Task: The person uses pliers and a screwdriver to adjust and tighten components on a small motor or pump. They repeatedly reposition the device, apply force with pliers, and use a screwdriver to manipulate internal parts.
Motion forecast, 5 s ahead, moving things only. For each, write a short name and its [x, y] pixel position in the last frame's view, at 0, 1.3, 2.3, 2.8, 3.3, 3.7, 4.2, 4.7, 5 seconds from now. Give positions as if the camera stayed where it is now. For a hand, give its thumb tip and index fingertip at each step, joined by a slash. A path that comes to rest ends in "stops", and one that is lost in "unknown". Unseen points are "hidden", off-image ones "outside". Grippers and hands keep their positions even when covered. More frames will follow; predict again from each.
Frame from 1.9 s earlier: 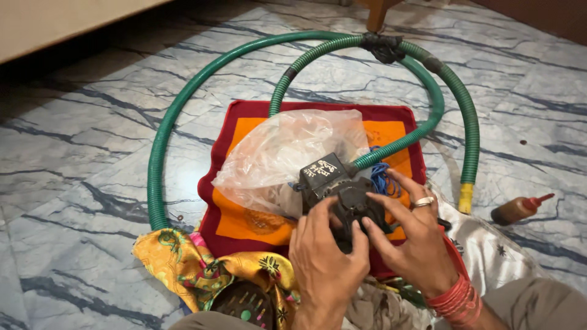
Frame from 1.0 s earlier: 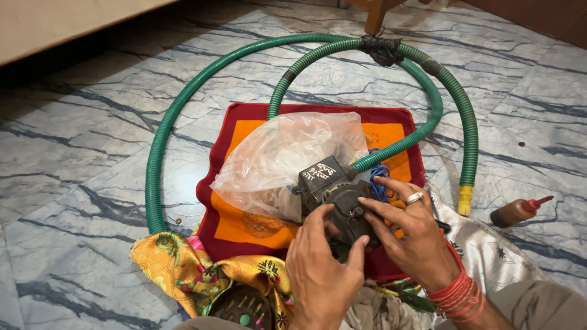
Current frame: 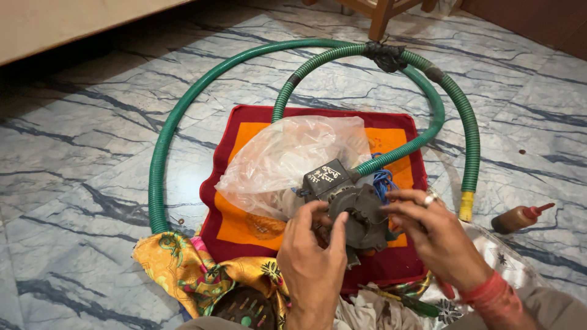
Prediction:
left hand: [340, 216]/[322, 209] [368, 240]/[353, 243] [348, 233]/[326, 208] [346, 222]/[342, 217] [365, 227]/[363, 204] [363, 227]/[360, 209] [365, 227]/[361, 211] [364, 225]/[357, 212] [363, 223]/[357, 211]
right hand: [397, 220]/[384, 210] [385, 211]/[386, 198] [393, 237]/[394, 215] [398, 214]/[384, 210] [399, 209]/[383, 205] [381, 243]/[396, 223] [384, 242]/[388, 224] [402, 231]/[404, 205] [462, 233]/[463, 223]

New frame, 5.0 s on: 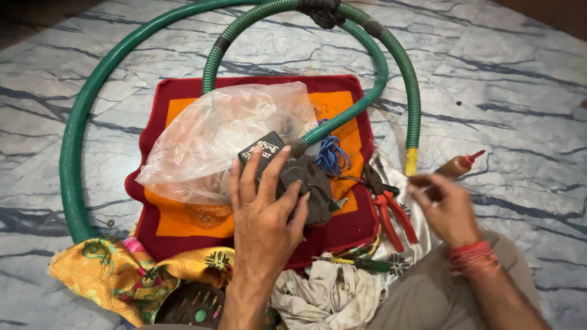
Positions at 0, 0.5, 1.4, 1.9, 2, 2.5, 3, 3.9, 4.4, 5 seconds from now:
red-handled pliers: [385, 203] [385, 203] [412, 182] [403, 190] stops
yellow screwdriver: hidden hidden hidden hidden hidden [368, 199] [401, 192] [418, 197] [381, 240] [361, 254]
black-handled screwdriver: [367, 183] [367, 183] [367, 183] [367, 183] [367, 183] [367, 183] [373, 176] stops
right hand: [406, 190]/[406, 180] [408, 199]/[409, 189] [412, 182]/[421, 181] [379, 227]/[360, 209] [383, 219]/[360, 203] [366, 209]/[377, 197] [403, 180]/[390, 190] [424, 194]/[411, 203] [386, 256]/[383, 238] [370, 271]/[364, 254]

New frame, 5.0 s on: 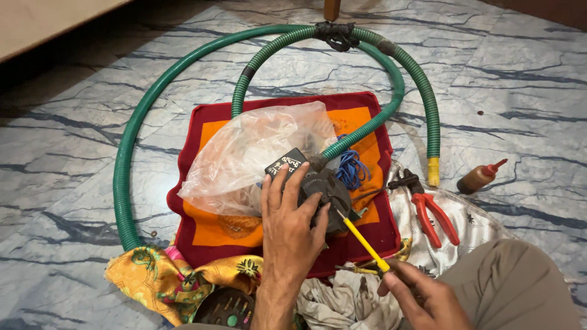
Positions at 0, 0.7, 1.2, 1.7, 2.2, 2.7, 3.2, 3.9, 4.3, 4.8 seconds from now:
black round motor fan: [326, 200] [330, 199] [334, 197] [334, 197] [334, 196] stops
left hand: [327, 209]/[320, 195] [330, 209]/[324, 196] [330, 206]/[325, 191] [330, 206]/[328, 190] stops
right hand: [389, 279]/[383, 263] [384, 272]/[372, 262] [372, 273]/[372, 254] [376, 275]/[379, 247] [377, 280]/[378, 250] [382, 279]/[383, 247] [383, 278]/[384, 248] [383, 277]/[383, 246] [384, 277]/[383, 247] [386, 278]/[388, 252]

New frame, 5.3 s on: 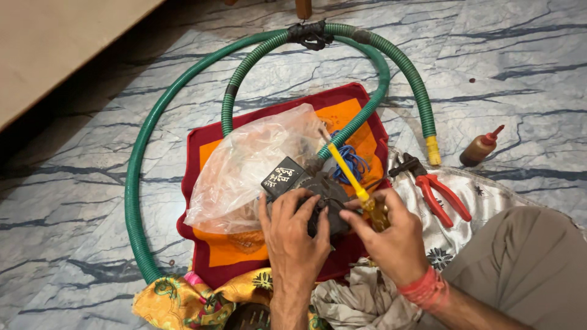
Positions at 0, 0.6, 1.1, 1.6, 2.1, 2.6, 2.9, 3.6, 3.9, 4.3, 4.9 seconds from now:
yellow screwdriver: [359, 190] [353, 181] [387, 255] [382, 250] stops
right hand: [345, 214]/[362, 202] [343, 204]/[359, 193] [394, 276]/[396, 261] [394, 271]/[395, 254] [392, 266]/[394, 253] [395, 267]/[391, 257] [395, 264]/[389, 261] [385, 266]/[387, 246] [392, 263]/[393, 249] [397, 264]/[392, 247] [394, 260]/[391, 244]

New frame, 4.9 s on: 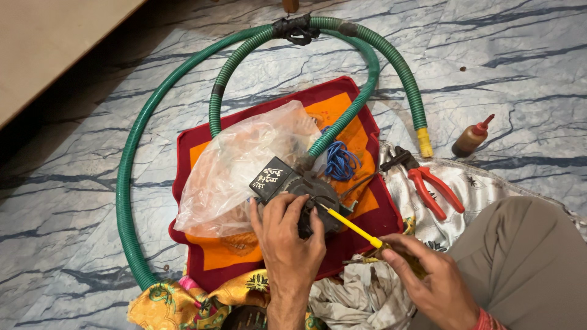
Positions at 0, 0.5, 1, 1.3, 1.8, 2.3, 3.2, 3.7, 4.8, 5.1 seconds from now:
right hand: [387, 256]/[384, 240] [386, 252]/[385, 228] [386, 255]/[386, 231] [385, 258]/[387, 232] [384, 255]/[385, 232] [385, 262]/[387, 238] [384, 264]/[384, 244] [382, 264]/[377, 248] stops

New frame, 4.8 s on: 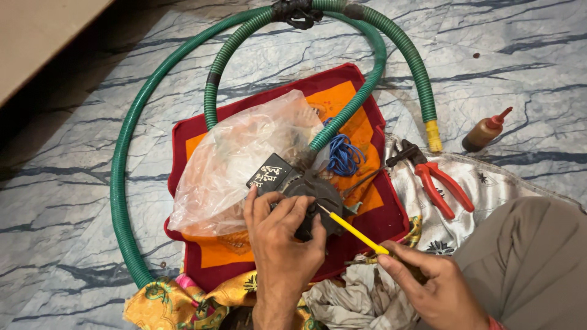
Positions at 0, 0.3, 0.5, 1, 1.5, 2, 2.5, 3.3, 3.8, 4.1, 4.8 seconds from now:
black round motor fan: [316, 204] [315, 205] [315, 207] [314, 206] [319, 208] [314, 210] [311, 207] [306, 213] stops
yellow screwdriver: [380, 249] [378, 251] [383, 248] [404, 243] [365, 216] [327, 216] [346, 194] [373, 174] [330, 206] [340, 199] [340, 170]
left hand: [316, 217]/[310, 201] [316, 218]/[308, 200] [324, 222]/[309, 200] [329, 243]/[282, 189] [307, 233]/[289, 197] [293, 218]/[286, 198] [303, 227]/[292, 217] [290, 212]/[279, 207] [285, 215]/[280, 215] [292, 224]/[285, 224] [323, 223]/[286, 193]
right hand: [386, 266]/[384, 248] [382, 266]/[381, 247] [386, 267]/[389, 240] [405, 265]/[414, 243] [350, 247]/[371, 224] [320, 241]/[337, 221] [340, 222]/[356, 203] [348, 205]/[377, 180] [315, 235]/[347, 204] [324, 228]/[356, 203] [335, 197]/[358, 174]

